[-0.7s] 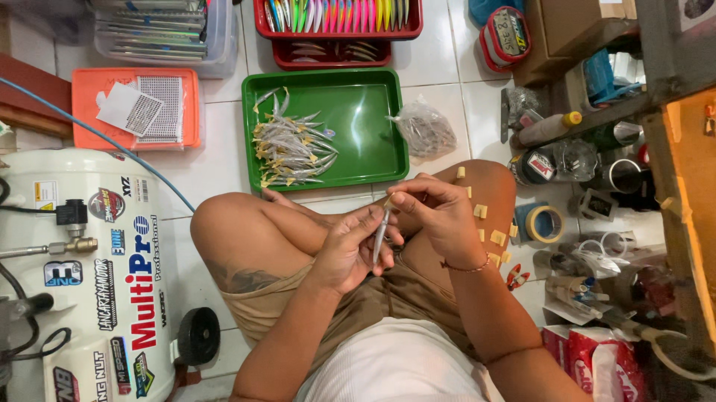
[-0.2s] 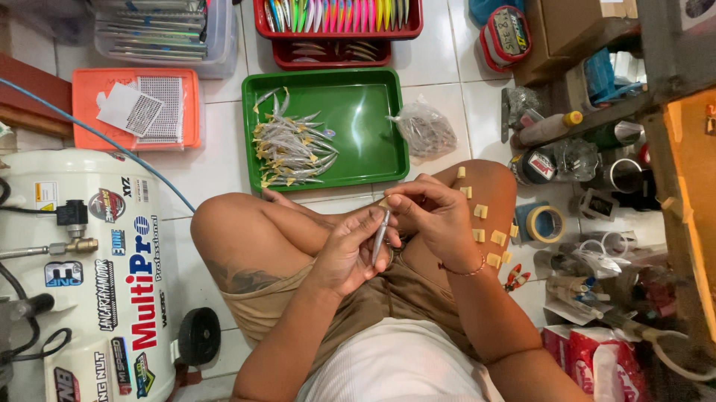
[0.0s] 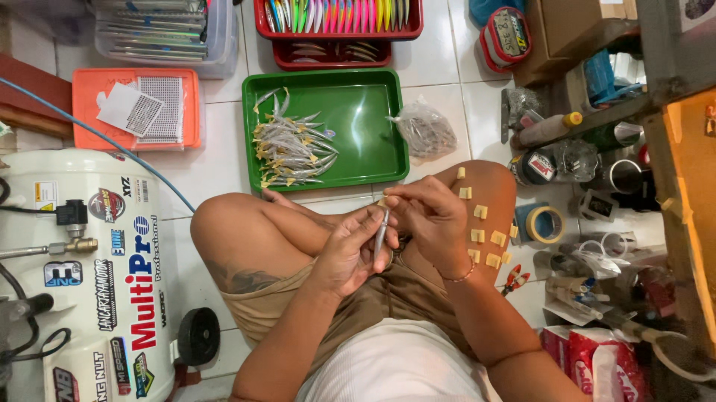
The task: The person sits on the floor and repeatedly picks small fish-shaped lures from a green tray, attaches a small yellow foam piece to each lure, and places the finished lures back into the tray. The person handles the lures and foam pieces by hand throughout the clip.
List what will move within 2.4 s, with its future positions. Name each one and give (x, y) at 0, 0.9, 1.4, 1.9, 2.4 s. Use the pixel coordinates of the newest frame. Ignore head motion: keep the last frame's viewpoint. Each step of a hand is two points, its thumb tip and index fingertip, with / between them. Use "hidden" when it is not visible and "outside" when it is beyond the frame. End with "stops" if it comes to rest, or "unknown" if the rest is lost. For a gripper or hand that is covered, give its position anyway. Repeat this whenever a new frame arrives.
silver fish-shaped lure: (380, 234) (376, 223) (376, 225) (378, 222) (374, 218)
left hand: (378, 211)/(392, 220) (382, 212)/(381, 201) (390, 217)/(386, 209) (390, 215)/(384, 207) (387, 206)/(380, 199)
right hand: (389, 201)/(391, 188) (397, 201)/(392, 204) (398, 189)/(396, 184) (401, 191)/(413, 159) (388, 204)/(406, 170)

